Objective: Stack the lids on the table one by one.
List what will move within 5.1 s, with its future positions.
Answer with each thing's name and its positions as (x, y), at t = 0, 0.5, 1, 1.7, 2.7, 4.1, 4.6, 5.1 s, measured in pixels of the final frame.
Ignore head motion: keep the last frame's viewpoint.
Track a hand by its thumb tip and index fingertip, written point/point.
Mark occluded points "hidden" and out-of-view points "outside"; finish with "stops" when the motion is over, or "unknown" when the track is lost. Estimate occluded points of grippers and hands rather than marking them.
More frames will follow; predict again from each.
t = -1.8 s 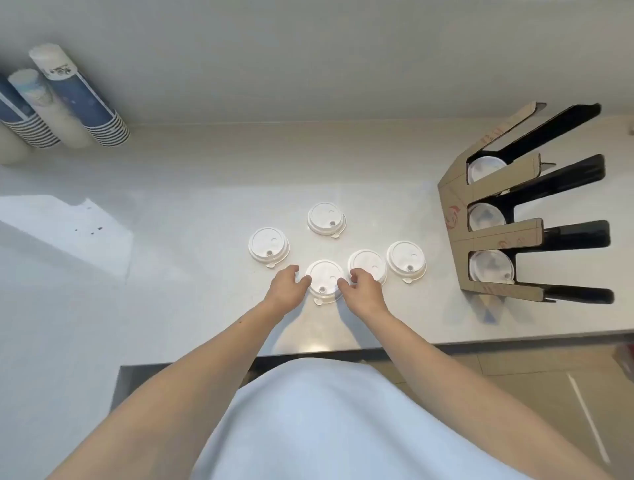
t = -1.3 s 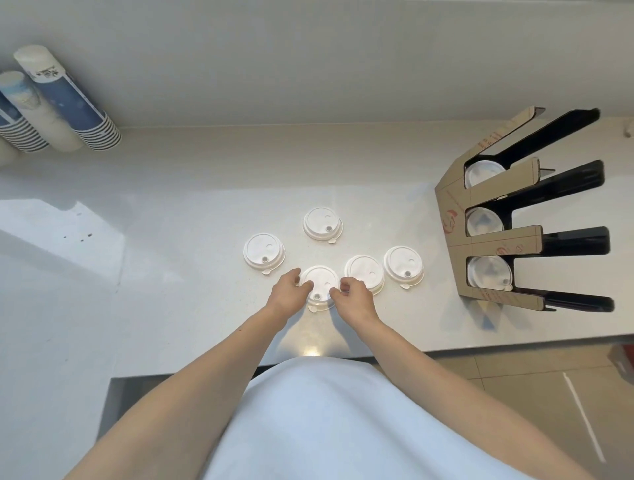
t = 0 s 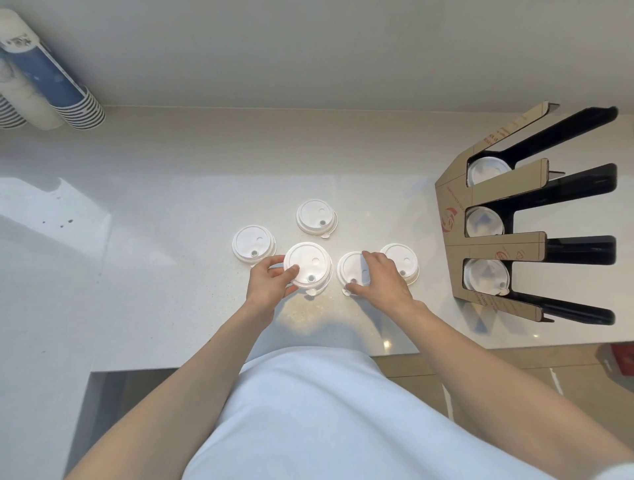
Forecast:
white plastic cup lid: (356, 270) (354, 267) (330, 257) (328, 251) (327, 246) (319, 256) (314, 251) (305, 249)
white plastic cup lid: (400, 261) (400, 261) (400, 261) (400, 261) (400, 261) (396, 262) (387, 250) (335, 245)
left hand: (297, 270)/(288, 261) (293, 270)/(285, 261) (300, 265)/(293, 256) (301, 248)/(308, 246) (312, 254)/(307, 239) (304, 261)/(298, 251) (299, 255)/(291, 248) (300, 253)/(295, 245)
right hand: (349, 285)/(363, 256) (351, 279)/(365, 253) (329, 276)/(335, 244) (329, 272)/(333, 243) (348, 244)/(349, 229) (385, 275)/(406, 254) (377, 260)/(403, 235) (330, 265)/(339, 234)

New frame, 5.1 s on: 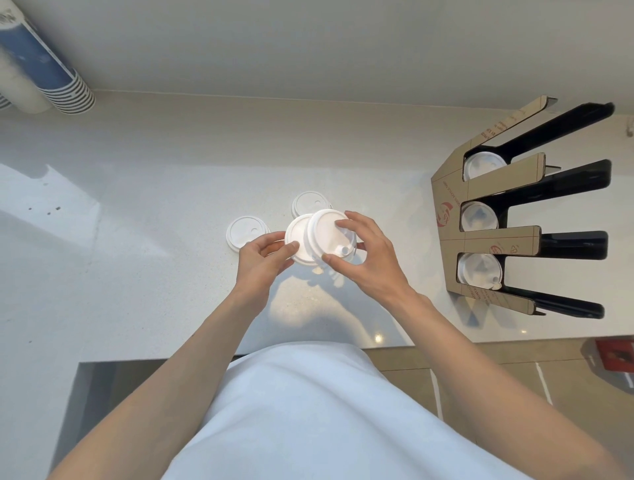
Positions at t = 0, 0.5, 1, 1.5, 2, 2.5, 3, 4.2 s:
white plastic cup lid: (331, 236) (311, 234) (297, 235) (284, 234) (269, 237) (232, 246) (183, 260) (184, 252)
white plastic cup lid: (247, 234) (247, 234) (247, 234) (247, 234) (247, 234) (247, 234) (247, 234) (252, 219)
left hand: (296, 244)/(290, 236) (289, 239)/(287, 231) (281, 237)/(279, 227) (264, 236)/(265, 228) (246, 235)/(251, 231) (222, 252)/(217, 242) (175, 266)/(169, 259) (179, 257)/(175, 248)
right hand: (326, 256)/(335, 225) (326, 235)/(323, 221) (315, 230)/(320, 211) (300, 231)/(305, 213) (287, 239)/(294, 221) (262, 237)/(264, 226) (244, 254)/(260, 225) (248, 243)/(257, 215)

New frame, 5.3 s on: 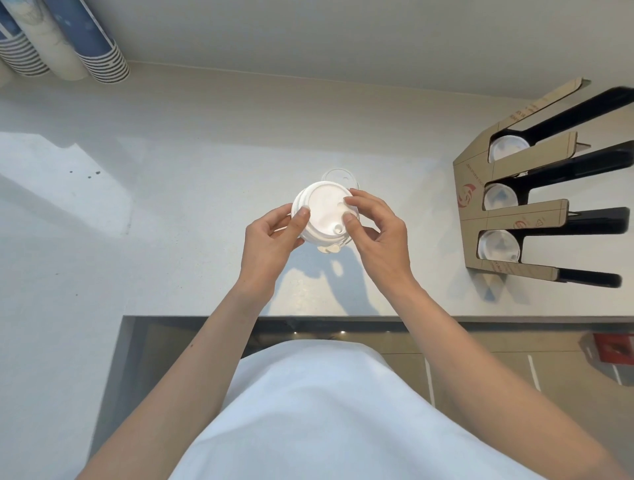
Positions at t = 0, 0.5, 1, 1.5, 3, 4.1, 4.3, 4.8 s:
white plastic cup lid: (328, 210) (324, 215) (323, 218) (324, 217) (292, 206) (298, 187) (311, 173) hidden
white plastic cup lid: (340, 180) (340, 180) (340, 180) (340, 180) (338, 183) (335, 177) (348, 164) (443, 117)
left hand: (302, 209)/(301, 204) (300, 216)/(300, 206) (297, 220)/(297, 206) (304, 220)/(295, 207) (277, 211)/(268, 207) (291, 191)/(281, 189) (308, 176)/(296, 170) (405, 123)/(390, 109)
right hand: (350, 214)/(346, 201) (344, 223)/(346, 204) (339, 227)/(345, 207) (347, 215)/(351, 204) (334, 195)/(347, 173) (332, 198)/(341, 176) (346, 189)/(355, 166) (467, 133)/(462, 117)

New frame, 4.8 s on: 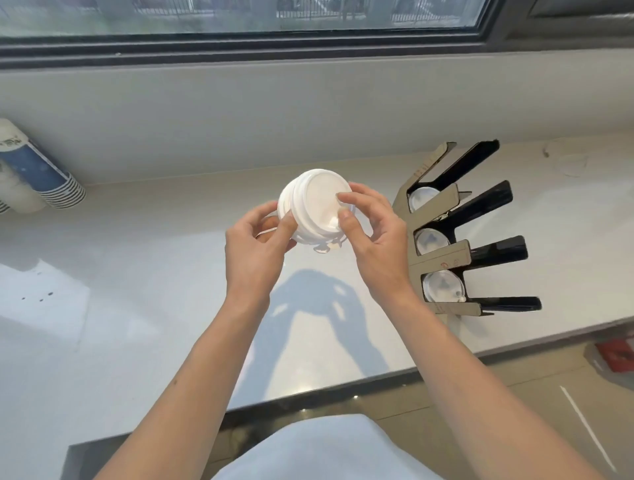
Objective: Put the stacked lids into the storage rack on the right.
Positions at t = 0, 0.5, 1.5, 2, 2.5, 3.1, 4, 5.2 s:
white plastic cup lid: (323, 202) (381, 146) (350, 169) (507, 185) outside outside (526, 280) (480, 282)
left hand: (291, 212)/(283, 201) (370, 150)/(376, 146) (317, 194)/(336, 189) (477, 205)/(507, 171) outside (615, 299)/(615, 286) (509, 283)/(493, 274) (462, 288)/(448, 279)
right hand: (344, 212)/(338, 199) (400, 157)/(401, 139) (403, 188)/(424, 128) (562, 214)/(596, 152) outside outside (551, 278)/(548, 270) (497, 285)/(489, 275)

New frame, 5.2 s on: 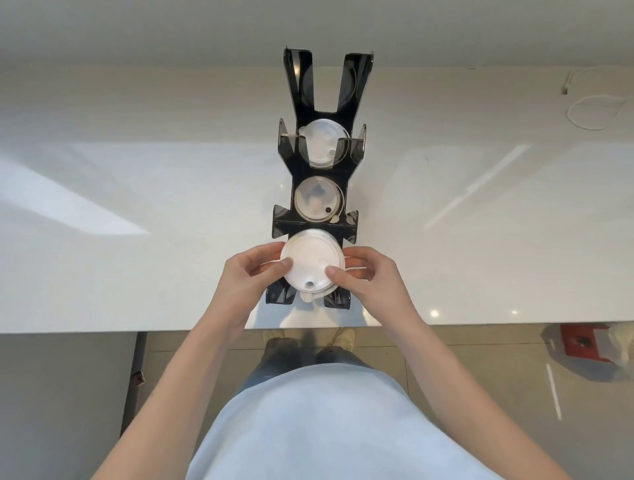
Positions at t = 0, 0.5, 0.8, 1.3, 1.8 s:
left hand: (288, 263)/(287, 248) (293, 255)/(291, 247) (294, 253)/(291, 246) (295, 250)/(286, 243) (288, 249)/(286, 242)
right hand: (328, 268)/(341, 252) (323, 262)/(337, 252) (320, 261)/(336, 251) (320, 261)/(335, 252) (337, 258)/(342, 255)

